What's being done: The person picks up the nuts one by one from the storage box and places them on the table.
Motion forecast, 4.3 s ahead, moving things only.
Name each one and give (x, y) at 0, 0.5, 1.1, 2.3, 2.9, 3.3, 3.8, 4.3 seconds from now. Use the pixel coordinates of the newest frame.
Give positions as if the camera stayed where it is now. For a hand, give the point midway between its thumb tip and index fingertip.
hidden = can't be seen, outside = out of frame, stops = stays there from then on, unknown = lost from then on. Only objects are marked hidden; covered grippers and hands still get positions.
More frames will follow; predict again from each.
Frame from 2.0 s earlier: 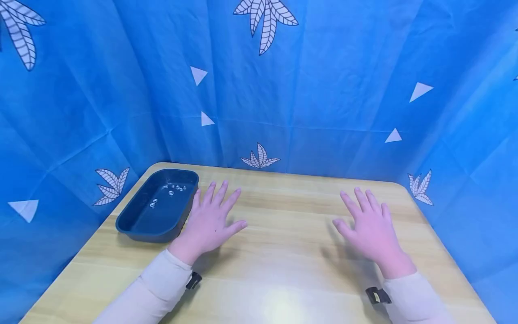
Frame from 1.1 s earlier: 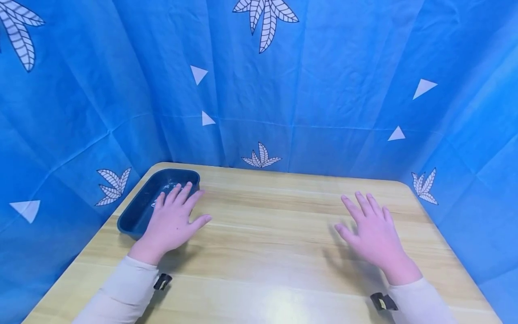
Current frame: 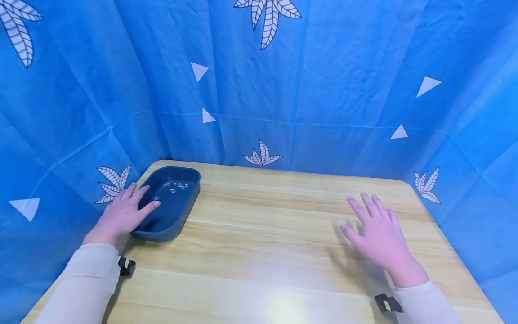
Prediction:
dark blue storage box: (162, 203) (170, 204) (191, 205) (247, 219) (273, 229) (286, 233) (291, 232) (293, 231)
left hand: (148, 195) (157, 198) (181, 205) (237, 242) (251, 271) (257, 277) (263, 276) (268, 276)

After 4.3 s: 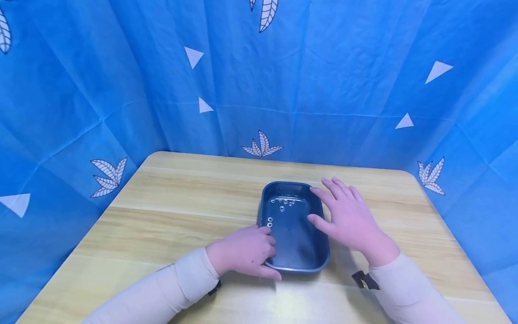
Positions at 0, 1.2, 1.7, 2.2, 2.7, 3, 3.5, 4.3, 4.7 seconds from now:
right hand: (307, 203) (285, 195) (273, 192) (270, 200) (278, 207) (278, 211) (278, 209) stops

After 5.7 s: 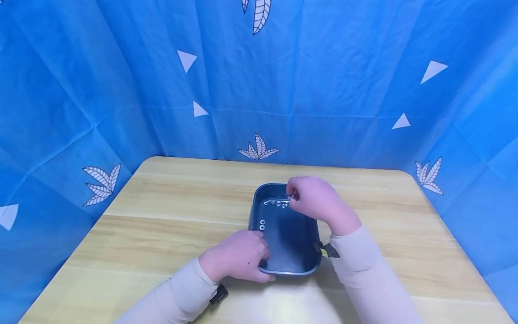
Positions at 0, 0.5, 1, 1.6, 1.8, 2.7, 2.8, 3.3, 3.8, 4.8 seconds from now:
small silver nut: (290, 198) (310, 194) (327, 192) (326, 200) (323, 203) (319, 208) stops
right hand: (288, 198) (311, 195) (327, 192) (325, 200) (322, 203) (318, 209) (317, 209) (316, 206) (318, 202) (318, 193)

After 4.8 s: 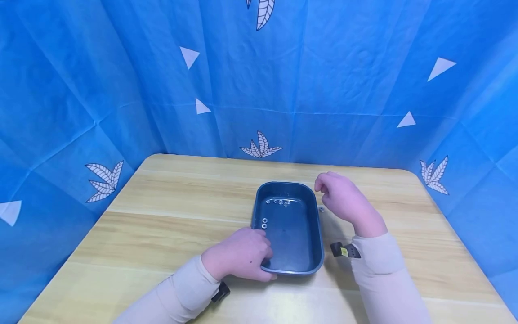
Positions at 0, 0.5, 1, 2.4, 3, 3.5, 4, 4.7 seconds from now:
small silver nut: (265, 221) (265, 221) (265, 221) (265, 221) hidden hidden hidden (278, 209)
right hand: (321, 192) (305, 196) (284, 200) (261, 220) (261, 222) (263, 225) (267, 219) (280, 213)

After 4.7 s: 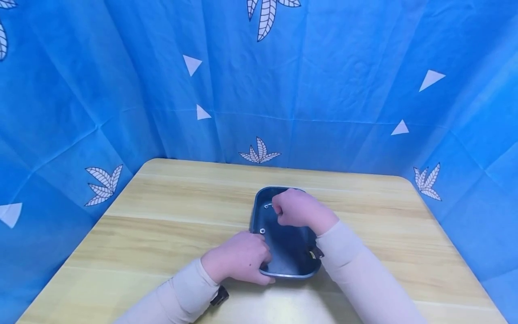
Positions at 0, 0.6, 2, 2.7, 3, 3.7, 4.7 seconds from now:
small silver nut: (277, 212) (284, 210) (316, 206) (325, 211) (325, 212) (325, 213) hidden
right hand: (279, 216) (286, 214) (316, 207) (325, 212) stops

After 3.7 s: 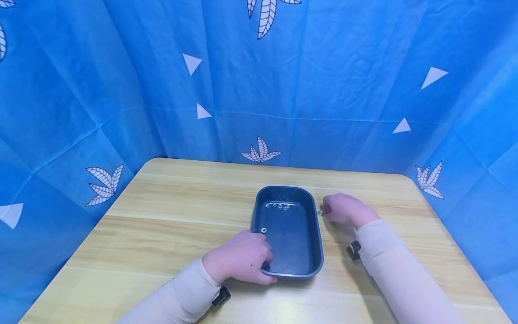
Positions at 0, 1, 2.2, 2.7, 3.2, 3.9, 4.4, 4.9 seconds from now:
right hand: (326, 214) (327, 210) (301, 207) (281, 211) (272, 217) (265, 227) (261, 230) (261, 231)

